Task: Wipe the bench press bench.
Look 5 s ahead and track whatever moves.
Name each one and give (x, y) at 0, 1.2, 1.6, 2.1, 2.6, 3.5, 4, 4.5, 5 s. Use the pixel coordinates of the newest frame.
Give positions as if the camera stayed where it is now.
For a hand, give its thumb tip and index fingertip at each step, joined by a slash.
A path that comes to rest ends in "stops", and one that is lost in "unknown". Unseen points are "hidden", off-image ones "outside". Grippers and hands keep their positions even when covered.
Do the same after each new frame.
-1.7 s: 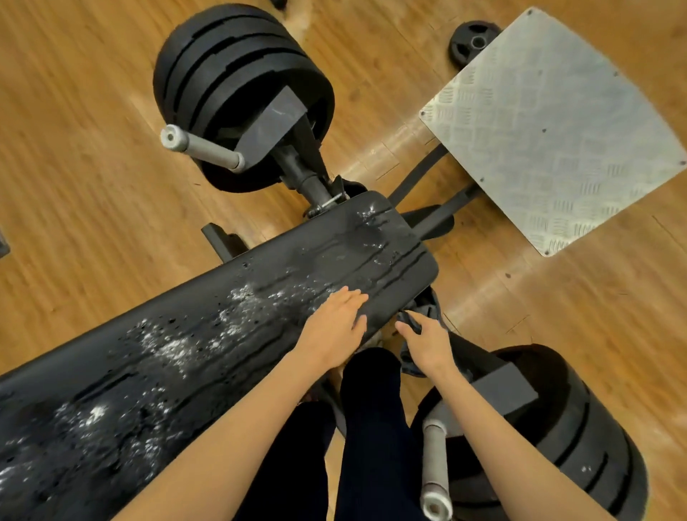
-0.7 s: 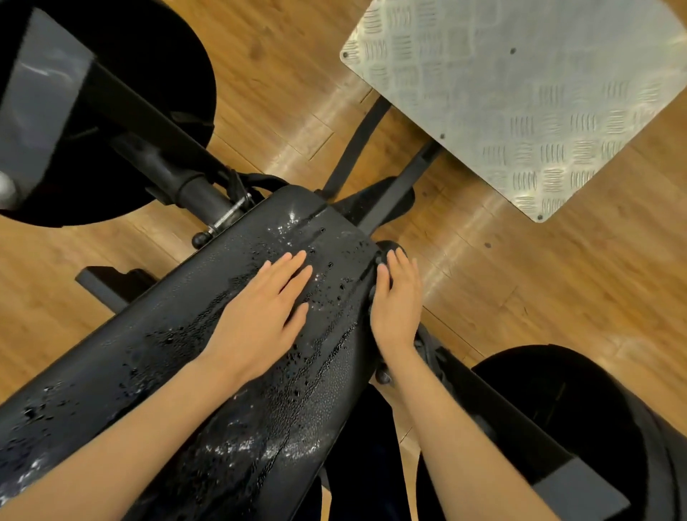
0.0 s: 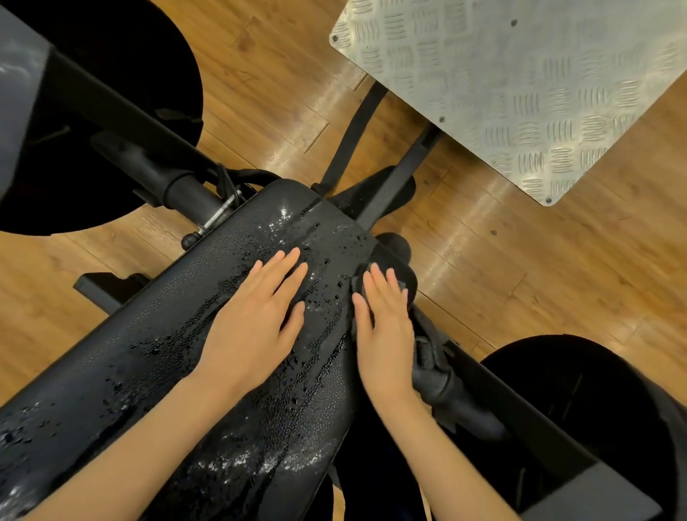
small dark gray cloth: (365, 292) (321, 272) (348, 256) (315, 213) (285, 186) (222, 242) (281, 216) (278, 232) (285, 224)
left hand: (304, 299)/(302, 262) (264, 293)/(241, 247) (266, 290)/(242, 244) (265, 291)/(243, 247) (264, 291)/(241, 249) (223, 318)/(184, 278) stops
right hand: (360, 294)/(367, 269) (319, 274)/(321, 248) (347, 256)/(350, 231) (308, 211)/(309, 191) (281, 182)/(282, 171) (215, 248)/(213, 230) (279, 218)/(269, 197) (272, 235)/(275, 214) (277, 218)/(275, 208)

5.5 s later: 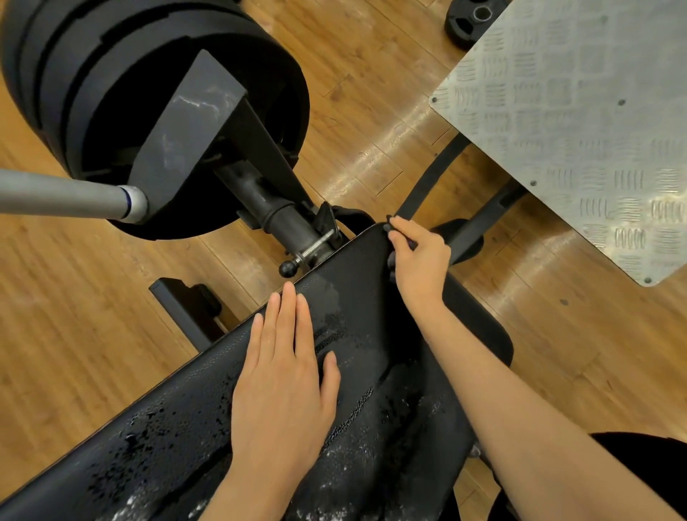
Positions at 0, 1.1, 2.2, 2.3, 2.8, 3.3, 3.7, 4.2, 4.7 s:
small dark gray cloth: (395, 245) (347, 265) (297, 280) (313, 323) (345, 398) (365, 334) (398, 334) (384, 400) (392, 428)
left hand: (326, 352)/(291, 302) (305, 373)/(261, 319) (301, 376)/(258, 322) (301, 379)/(258, 324) (290, 406)/(252, 338) (269, 495)/(230, 413) (270, 500)/(229, 415) (277, 495)/(235, 412) outside/(255, 465)
right hand: (391, 235)/(387, 220) (347, 251)/(334, 251) (292, 275)/(282, 264) (305, 329)/(293, 304) (343, 403)/(330, 370) (362, 329)/(356, 305) (400, 336)/(392, 314) (394, 402)/(381, 379) (393, 429)/(387, 397)

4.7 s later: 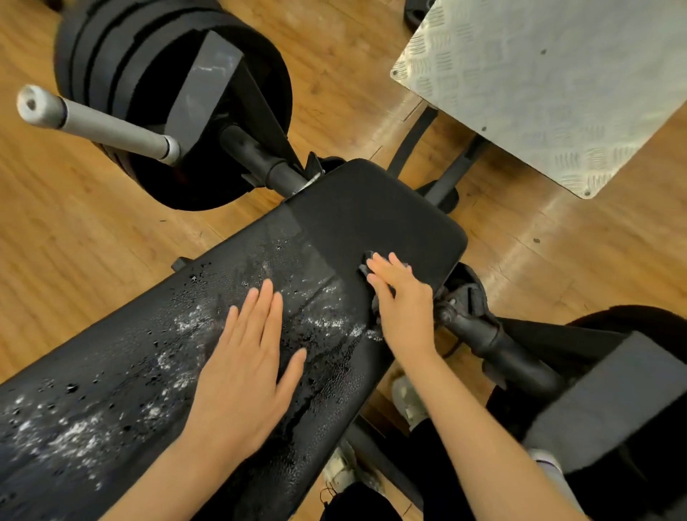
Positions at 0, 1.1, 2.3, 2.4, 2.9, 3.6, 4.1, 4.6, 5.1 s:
small dark gray cloth: (372, 279) (372, 352) (359, 314) (356, 319) (348, 369) (337, 356) (325, 282) (326, 272) (316, 242)
left hand: (306, 344)/(276, 291) (303, 348)/(275, 294) (302, 345)/(273, 292) (304, 344)/(275, 291) (302, 344)/(273, 290) (257, 360)/(216, 309) stops
right hand: (373, 277)/(367, 260) (369, 349)/(367, 327) (360, 302)/(349, 290) (355, 312)/(345, 302) (344, 362)/(332, 340) (331, 361)/(317, 345) (319, 269)/(309, 259) (331, 271)/(316, 263) (318, 239)/(315, 224)

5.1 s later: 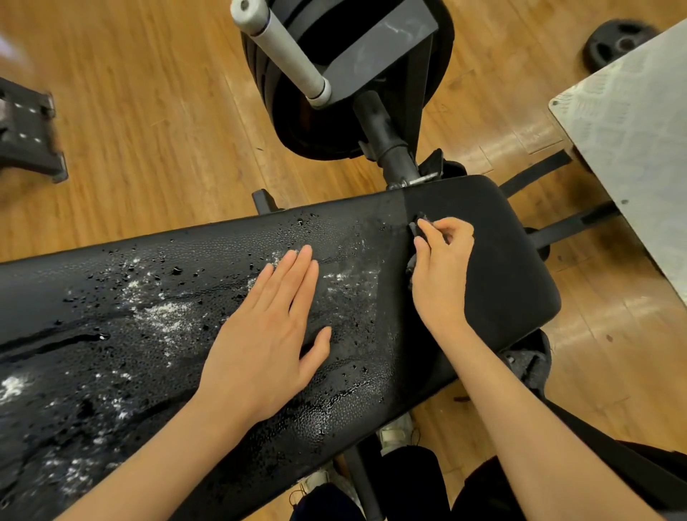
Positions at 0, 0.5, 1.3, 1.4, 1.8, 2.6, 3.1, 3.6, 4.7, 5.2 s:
small dark gray cloth: (416, 241) (429, 230) (397, 205) (358, 217) (339, 209) (321, 207) (304, 226) (297, 268) (314, 329) (310, 249)
left hand: (329, 324)/(310, 261) (329, 325)/(310, 262) (327, 326)/(307, 265) (328, 326)/(308, 265) (329, 326)/(309, 264) (271, 310)/(238, 254) stops
right hand: (421, 240)/(423, 224) (431, 217)/(425, 209) (404, 197)/(398, 187) (363, 214)/(353, 200) (336, 198)/(326, 187) (321, 201)/(314, 193) (303, 239)/(294, 218) (294, 272)/(285, 245) (305, 320)/(297, 319) (298, 231)/(291, 234)

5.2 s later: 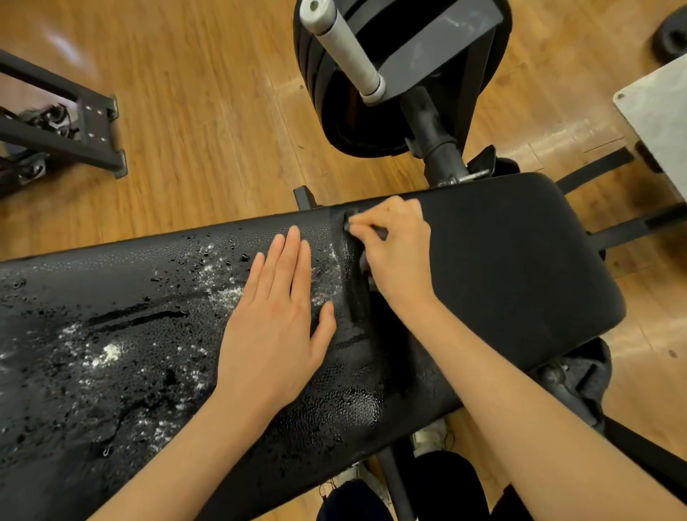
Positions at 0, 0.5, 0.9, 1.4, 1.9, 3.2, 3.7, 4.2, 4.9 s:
small dark gray cloth: (365, 243) (405, 312) (419, 323) (397, 282) (379, 238) (371, 386) (404, 384) (446, 369) (527, 349)
left hand: (328, 298)/(297, 241) (328, 300)/(297, 243) (327, 300)/(298, 243) (327, 298)/(298, 241) (328, 298)/(298, 240) (316, 370)/(293, 300) (321, 376)/(301, 296) (322, 381)/(303, 297) (332, 393)/(324, 305)
right hand: (354, 225)/(347, 227) (395, 295)/(391, 306) (403, 301)/(399, 309) (389, 259)/(380, 268) (381, 225)/(375, 215) (376, 375)/(365, 355) (414, 363)/(391, 351) (462, 371)/(450, 348) (541, 341)/(534, 323)

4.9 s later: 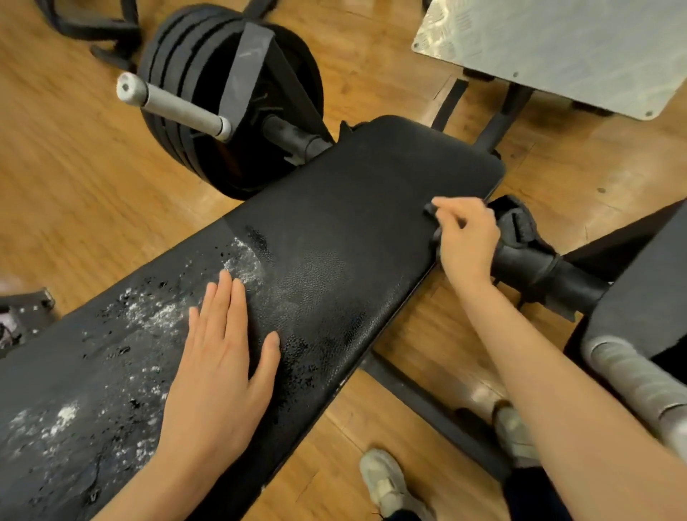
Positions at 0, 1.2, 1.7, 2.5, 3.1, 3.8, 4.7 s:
small dark gray cloth: (438, 223) (429, 253) (443, 260) (334, 389) (309, 387) (267, 392) (273, 376)
left hand: (274, 324)/(234, 266) (306, 371)/(307, 309) unknown
right hand: (442, 210)/(428, 201) (433, 263)/(448, 243) (447, 268)/(465, 253) (335, 405)/(364, 371) (318, 373)/(301, 357) (273, 382)/(262, 381) (280, 377)/(252, 364)

